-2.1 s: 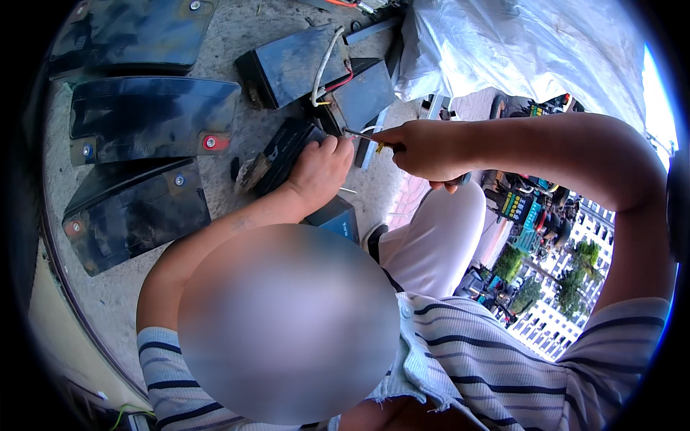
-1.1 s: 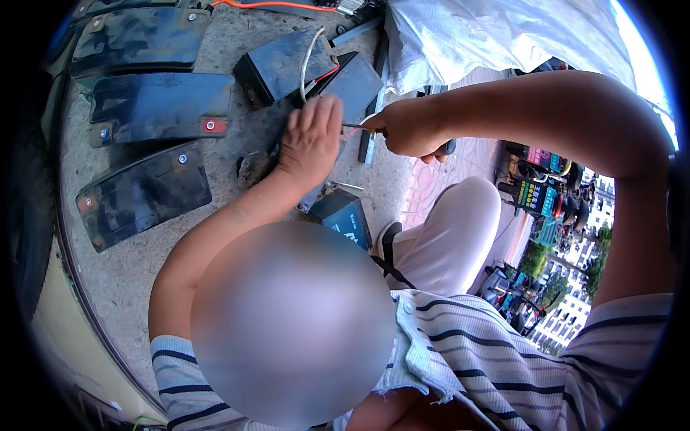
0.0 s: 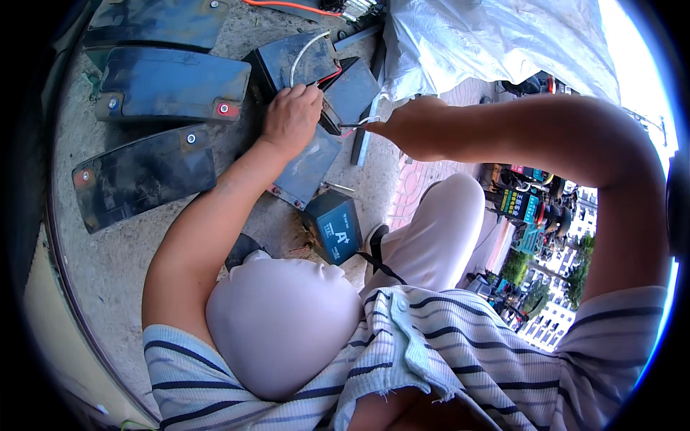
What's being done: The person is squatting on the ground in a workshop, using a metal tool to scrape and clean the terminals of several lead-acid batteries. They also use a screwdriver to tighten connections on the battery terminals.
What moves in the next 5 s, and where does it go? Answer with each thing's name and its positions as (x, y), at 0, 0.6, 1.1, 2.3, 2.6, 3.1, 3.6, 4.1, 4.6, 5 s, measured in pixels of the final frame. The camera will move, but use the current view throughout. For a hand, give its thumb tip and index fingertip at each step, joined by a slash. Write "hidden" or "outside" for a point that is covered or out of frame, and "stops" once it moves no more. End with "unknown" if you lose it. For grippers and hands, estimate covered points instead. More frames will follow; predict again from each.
screwdriver with dark and yellow handle: (369, 126) (385, 133) (384, 128) (382, 113) (371, 110) (372, 108) (370, 110) (362, 112) (354, 110) (344, 107)
right hand: (405, 141)/(368, 125) (417, 154)/(381, 131) (417, 144)/(386, 123) (384, 120)/(380, 123) (390, 123)/(386, 123) (390, 123)/(393, 123) (388, 137)/(391, 133) (405, 131)/(400, 128) (410, 127)/(400, 120) (398, 120)/(382, 104)

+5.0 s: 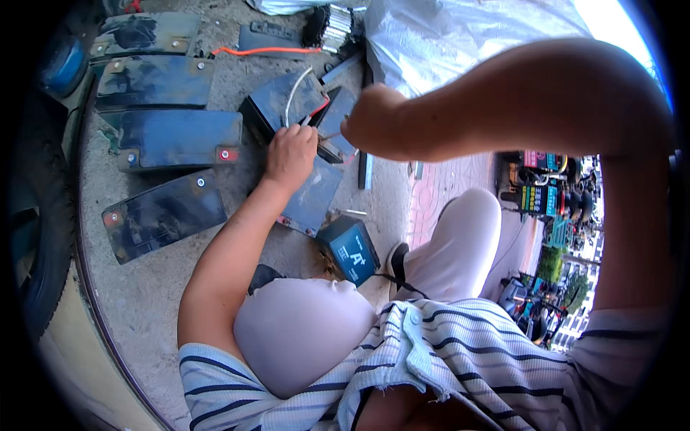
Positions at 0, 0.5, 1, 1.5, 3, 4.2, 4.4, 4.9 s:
screwdriver with dark and yellow handle: (336, 136) (367, 159) (377, 167) (399, 195) (388, 211) (365, 207) stops
dusty dark lead-acid battery: (310, 195) (308, 196) (307, 192) (310, 194) (298, 185) (298, 196) stops
left hand: (312, 140)/(311, 141) (312, 145)/(312, 132) (309, 147)/(309, 134) (310, 152)/(317, 137) (333, 197)/(339, 179) (323, 202)/(328, 179) stops
right hand: (388, 139)/(372, 127) (391, 181)/(371, 152) (386, 191)/(386, 169) (416, 210)/(406, 198) (405, 224)/(394, 216) (379, 205)/(374, 201) (370, 212)/(368, 207) (382, 228)/(378, 227)

